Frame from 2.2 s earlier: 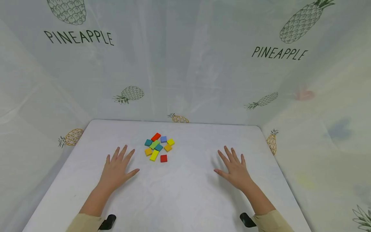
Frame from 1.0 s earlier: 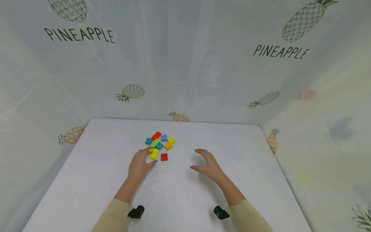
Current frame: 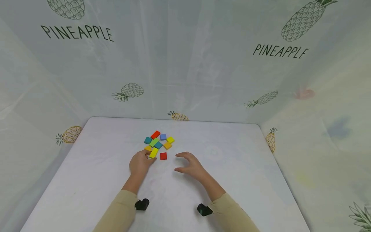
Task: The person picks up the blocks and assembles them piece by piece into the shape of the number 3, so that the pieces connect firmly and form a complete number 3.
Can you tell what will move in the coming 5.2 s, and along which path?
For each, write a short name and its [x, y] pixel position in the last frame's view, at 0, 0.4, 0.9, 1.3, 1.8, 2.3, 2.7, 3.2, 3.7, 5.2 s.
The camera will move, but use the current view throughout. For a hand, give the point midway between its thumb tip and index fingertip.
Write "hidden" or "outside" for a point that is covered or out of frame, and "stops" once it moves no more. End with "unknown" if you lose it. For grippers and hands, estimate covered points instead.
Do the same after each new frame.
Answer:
long yellow block: [154, 153] [154, 152] [156, 150] [166, 150] [178, 155] [186, 160] [187, 162] stops
left hand: [152, 159] [151, 158] [153, 155] [162, 155] [175, 158] [183, 163] [184, 165] [184, 165] [184, 165] [163, 152]
right hand: [175, 164] [175, 164] [179, 160] [186, 158] [194, 159] [195, 161] [194, 164] [193, 165] [193, 165] [176, 145]

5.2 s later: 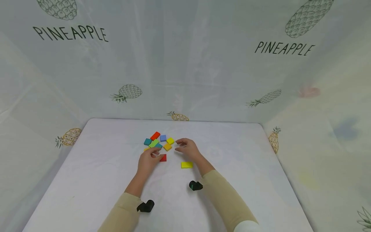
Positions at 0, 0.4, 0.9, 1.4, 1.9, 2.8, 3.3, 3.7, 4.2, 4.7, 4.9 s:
yellow square block: [170, 140] [170, 140] [170, 140] [171, 143] [172, 145] [188, 151] [196, 155] [199, 158] [199, 161] [198, 164] [198, 164]
left hand: [162, 154] [159, 156] [160, 157] [161, 158] [164, 158] [180, 162] [184, 164] [185, 166] stops
right hand: [176, 147] [172, 145] [170, 143] [171, 145] [173, 147] [189, 153] [197, 157] [201, 160] [201, 164] stops

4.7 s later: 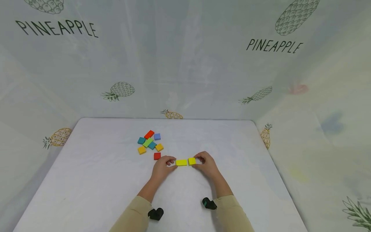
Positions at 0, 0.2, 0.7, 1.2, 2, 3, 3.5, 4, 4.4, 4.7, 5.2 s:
left hand: [177, 165] [177, 165] [177, 165] [177, 165] [177, 165] [177, 163] [164, 156] [150, 154] [143, 155] stops
right hand: [194, 163] [194, 164] [193, 164] [193, 164] [193, 164] [193, 161] [178, 154] [164, 152] [159, 149] stops

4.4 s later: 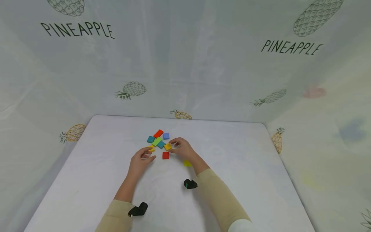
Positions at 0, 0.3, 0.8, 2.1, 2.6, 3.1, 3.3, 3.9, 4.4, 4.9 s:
orange square block: [168, 146] [168, 146] [168, 146] [170, 147] [174, 147] [186, 149] [191, 150] [199, 152] [202, 153] [203, 155]
left hand: [153, 154] [151, 155] [152, 155] [154, 156] [160, 155] [173, 156] [179, 157] [187, 160] [188, 162] [186, 164]
right hand: [168, 148] [167, 147] [166, 148] [170, 149] [175, 149] [187, 151] [192, 152] [200, 154] [203, 155] [204, 157]

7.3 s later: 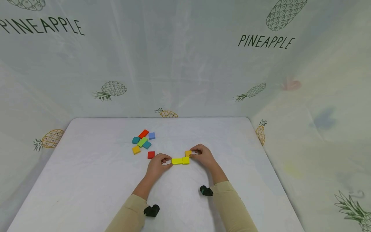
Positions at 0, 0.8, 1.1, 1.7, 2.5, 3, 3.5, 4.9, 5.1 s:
orange square block: [136, 150] [136, 150] [136, 150] [136, 150] [136, 150] [136, 151] [136, 154] [152, 151] [158, 151]
left hand: [172, 164] [168, 158] [156, 155] [138, 154] [125, 157] [125, 157] [126, 158] [138, 156] [143, 156]
right hand: [190, 154] [183, 149] [169, 149] [149, 153] [133, 154] [135, 154] [136, 155] [153, 152] [159, 152]

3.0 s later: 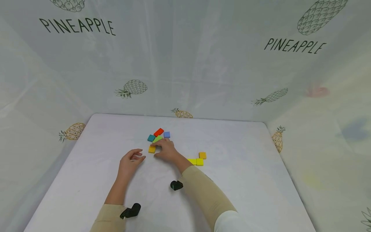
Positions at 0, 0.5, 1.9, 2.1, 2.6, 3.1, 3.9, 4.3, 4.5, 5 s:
orange square block: [152, 149] [152, 152] [168, 150] [174, 150] [189, 151] [200, 153] [210, 163] [209, 165] [209, 167] [207, 169]
left hand: [142, 154] [143, 155] [154, 154] [160, 154] [175, 155] [184, 158] [186, 163] stops
right hand: [151, 152] [152, 153] [169, 151] [175, 152] [190, 153] [202, 155] [213, 166] [213, 168] [212, 169] [209, 172]

